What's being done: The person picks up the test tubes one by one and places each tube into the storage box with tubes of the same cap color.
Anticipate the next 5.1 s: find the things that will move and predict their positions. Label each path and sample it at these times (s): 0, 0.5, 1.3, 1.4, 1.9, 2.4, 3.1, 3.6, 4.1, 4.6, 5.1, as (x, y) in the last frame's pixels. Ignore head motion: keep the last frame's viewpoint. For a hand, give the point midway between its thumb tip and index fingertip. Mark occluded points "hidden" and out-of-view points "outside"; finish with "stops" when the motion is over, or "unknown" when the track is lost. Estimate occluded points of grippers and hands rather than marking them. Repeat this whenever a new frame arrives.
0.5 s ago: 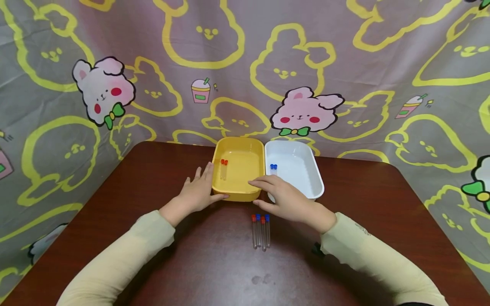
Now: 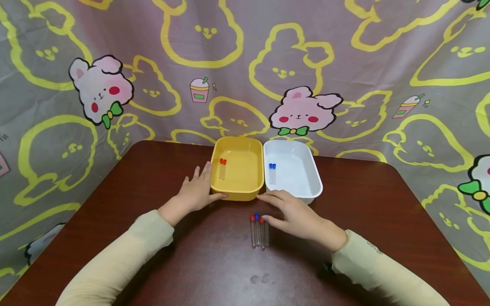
clear test tube with blue cap: (266, 231) (266, 231) (266, 231) (266, 231) (266, 230) (267, 230) (268, 229) (269, 224) (273, 215) (278, 204) (277, 194)
right hand: (260, 209) (267, 218) (268, 229) (268, 229) (265, 229) (265, 230) (267, 227) (269, 223) (272, 214) (276, 202) (276, 193)

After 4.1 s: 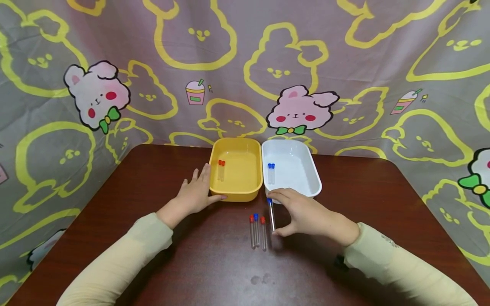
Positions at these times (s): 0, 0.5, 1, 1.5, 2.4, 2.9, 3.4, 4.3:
clear test tube with blue cap: (272, 215) (276, 204) (275, 194) (278, 182) (287, 170) (282, 172) stops
right hand: (271, 214) (274, 202) (274, 193) (277, 182) (286, 172) (282, 173) (278, 173) (278, 174)

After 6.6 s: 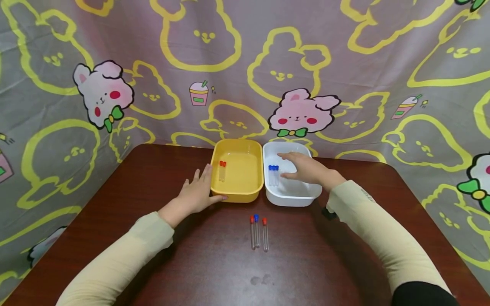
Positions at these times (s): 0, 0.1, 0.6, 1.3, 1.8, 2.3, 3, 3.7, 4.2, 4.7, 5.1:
right hand: (280, 166) (280, 166) (278, 173) (274, 201) (269, 217) (266, 230) (266, 233) (265, 235) (265, 235) (266, 232) (268, 225)

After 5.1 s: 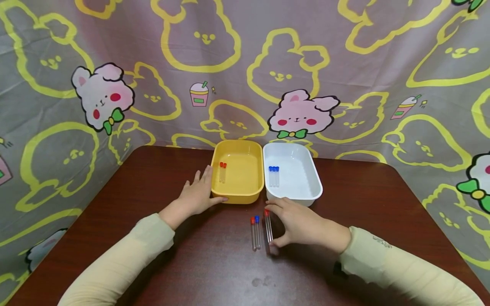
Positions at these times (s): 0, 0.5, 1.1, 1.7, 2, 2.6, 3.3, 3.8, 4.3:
clear test tube with red cap: (269, 227) (268, 218) (263, 207) (258, 198) (253, 191) (246, 180) (237, 177) (234, 174) (231, 174)
right hand: (268, 226) (266, 218) (261, 206) (257, 197) (253, 190) (245, 181) (237, 176) (233, 174) (230, 174)

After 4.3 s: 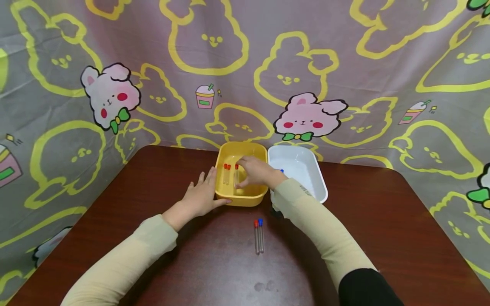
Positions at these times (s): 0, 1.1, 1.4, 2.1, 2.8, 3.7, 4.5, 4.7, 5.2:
right hand: (235, 175) (230, 175) (230, 174) (230, 176) (231, 175) (236, 169) (244, 177) (247, 181) (256, 196)

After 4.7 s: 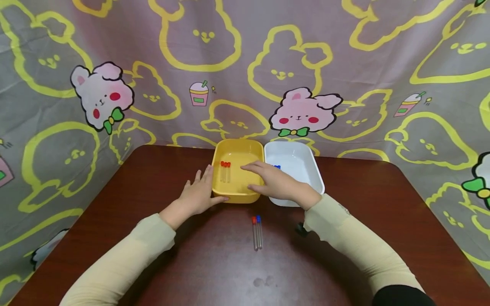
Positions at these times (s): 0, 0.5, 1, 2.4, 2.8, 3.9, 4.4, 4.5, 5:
clear test tube with blue cap: (260, 232) (260, 232) (260, 232) (260, 232) (260, 232) (261, 231) (264, 225) (265, 223) (271, 214)
right hand: (243, 178) (253, 193) (255, 210) (259, 232) (259, 231) (259, 231) (263, 224) (264, 222) (270, 214)

